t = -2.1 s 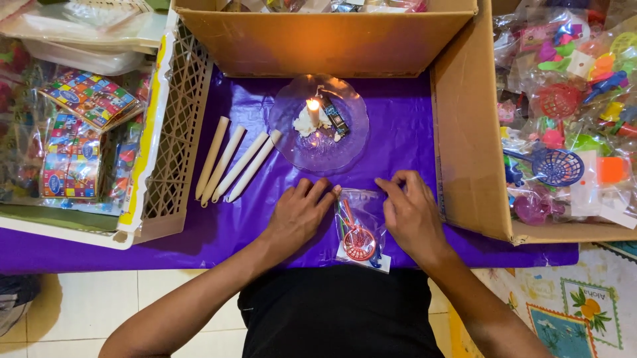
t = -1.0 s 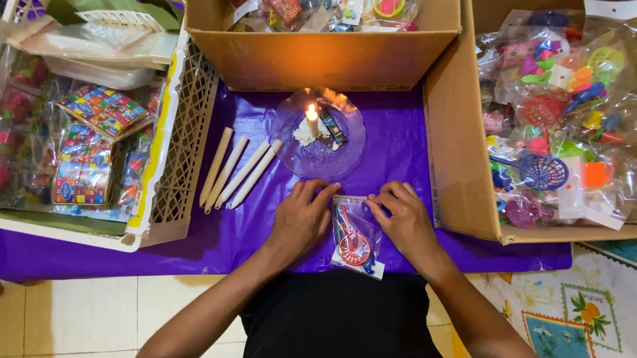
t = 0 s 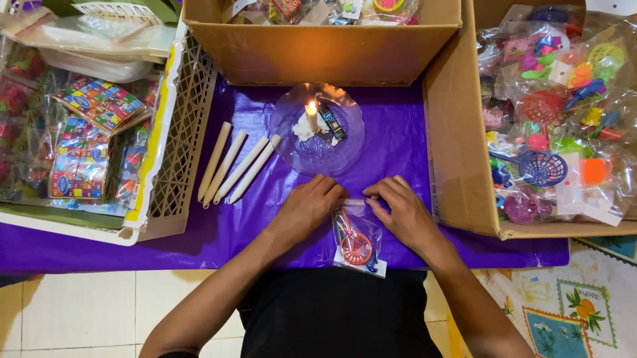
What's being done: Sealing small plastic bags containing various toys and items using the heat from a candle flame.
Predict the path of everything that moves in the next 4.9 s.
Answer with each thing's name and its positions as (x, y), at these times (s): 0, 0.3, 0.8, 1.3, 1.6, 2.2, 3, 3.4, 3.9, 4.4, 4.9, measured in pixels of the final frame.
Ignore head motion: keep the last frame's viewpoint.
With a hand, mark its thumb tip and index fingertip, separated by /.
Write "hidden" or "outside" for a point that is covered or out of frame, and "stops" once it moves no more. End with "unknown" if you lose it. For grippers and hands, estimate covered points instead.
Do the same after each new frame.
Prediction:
clear plastic toy bag with red strainer: (357, 237) (364, 238) (360, 234) (361, 233) (362, 232) (363, 230) (365, 232) (365, 230) (368, 229) (360, 231) (352, 231)
left hand: (344, 200)/(338, 198) (343, 202)/(336, 202) (339, 202)/(342, 199) (341, 204)/(339, 206) (339, 208)/(340, 207) (338, 209)/(340, 205) (324, 210)/(339, 200) (322, 208)/(335, 199) (324, 210)/(338, 202) (326, 200)/(335, 198) (328, 202)/(339, 192)
right hand: (369, 202)/(365, 196) (371, 200)/(366, 198) (371, 198)/(364, 198) (373, 201)/(364, 198) (376, 205)/(367, 201) (379, 202)/(361, 198) (369, 196)/(348, 196) (389, 197)/(369, 196) (388, 203)/(369, 188) (374, 203)/(372, 195) (366, 206)/(370, 202)

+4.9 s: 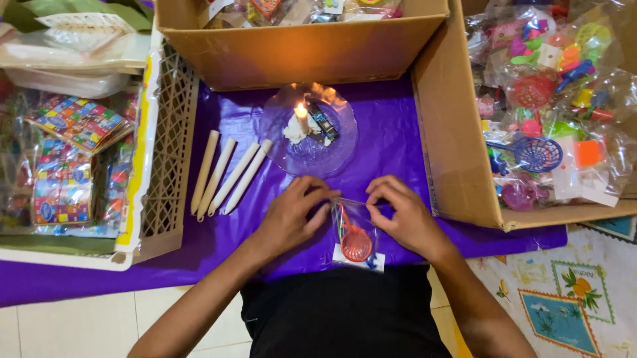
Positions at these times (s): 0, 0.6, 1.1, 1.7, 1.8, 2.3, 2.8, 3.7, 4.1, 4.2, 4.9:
clear plastic toy bag with red strainer: (355, 235) (318, 205) (296, 182) (283, 169) (280, 168) (277, 162) (279, 160) (297, 155) (308, 152) (313, 153) (336, 158)
left hand: (329, 207)/(339, 196) (321, 196)/(318, 186) (288, 152)/(290, 152) (262, 137)/(262, 138) (257, 134)/(260, 133) (241, 128)/(242, 130) (244, 124)/(246, 129) (267, 118)/(269, 126) (283, 112)/(283, 118) (289, 112)/(287, 118) (312, 114)/(308, 121)
right hand: (368, 208)/(371, 203) (332, 180)/(335, 179) (311, 151)/(312, 149) (298, 131)/(308, 134) (295, 131)/(305, 134) (293, 125)/(303, 133) (296, 122)/(302, 129) (314, 118)/(327, 129) (327, 114)/(336, 126) (332, 115)/(342, 125) (359, 116)/(361, 123)

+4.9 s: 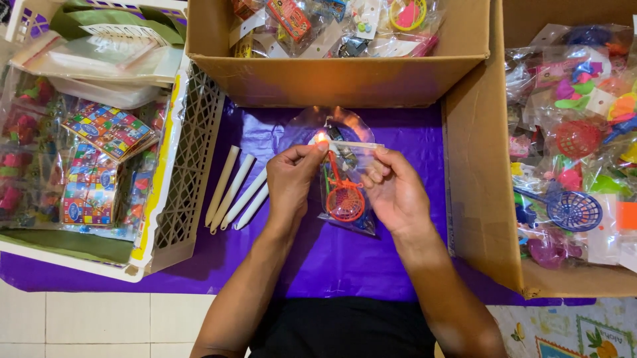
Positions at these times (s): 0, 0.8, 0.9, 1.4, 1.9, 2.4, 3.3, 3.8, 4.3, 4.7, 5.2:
clear plastic toy bag with red strainer: (347, 190) (337, 188) (333, 188) (315, 186) (295, 189) (289, 189) (319, 185) (336, 187) (352, 194) (353, 209) (346, 218)
left hand: (327, 144)/(323, 150) (314, 143)/(314, 152) (310, 142)/(311, 152) (290, 142)/(291, 152) (265, 146)/(267, 155) (259, 146)/(262, 156) (294, 140)/(295, 150) (313, 138)/(313, 148) (347, 160)/(342, 160) (345, 199)/(342, 183) (345, 198)/(342, 195)
right hand: (376, 150)/(377, 157) (365, 148)/(365, 156) (361, 146)/(362, 156) (341, 145)/(348, 156) (314, 148)/(324, 158) (308, 147)/(314, 154) (345, 143)/(347, 154) (363, 147)/(369, 158) (391, 172)/(395, 181) (372, 187)/(371, 196) (359, 194)/(358, 204)

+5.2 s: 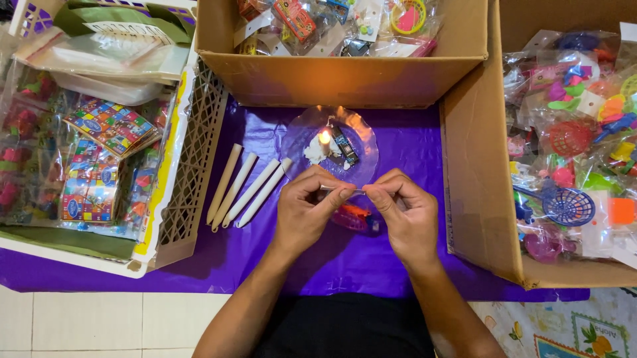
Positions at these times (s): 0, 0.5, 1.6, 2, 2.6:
clear plastic toy bag with red strainer: (354, 210) (344, 207) (344, 206) (343, 200) (396, 31)
left hand: (354, 189)/(350, 187) (337, 195)/(320, 153) (318, 187)/(311, 150) (326, 194)/(314, 151) (255, 76)/(251, 44)
right hand: (367, 186)/(366, 196) (356, 201)/(362, 179) (364, 190)/(362, 192) (346, 206)/(353, 176) (436, 4)/(434, 7)

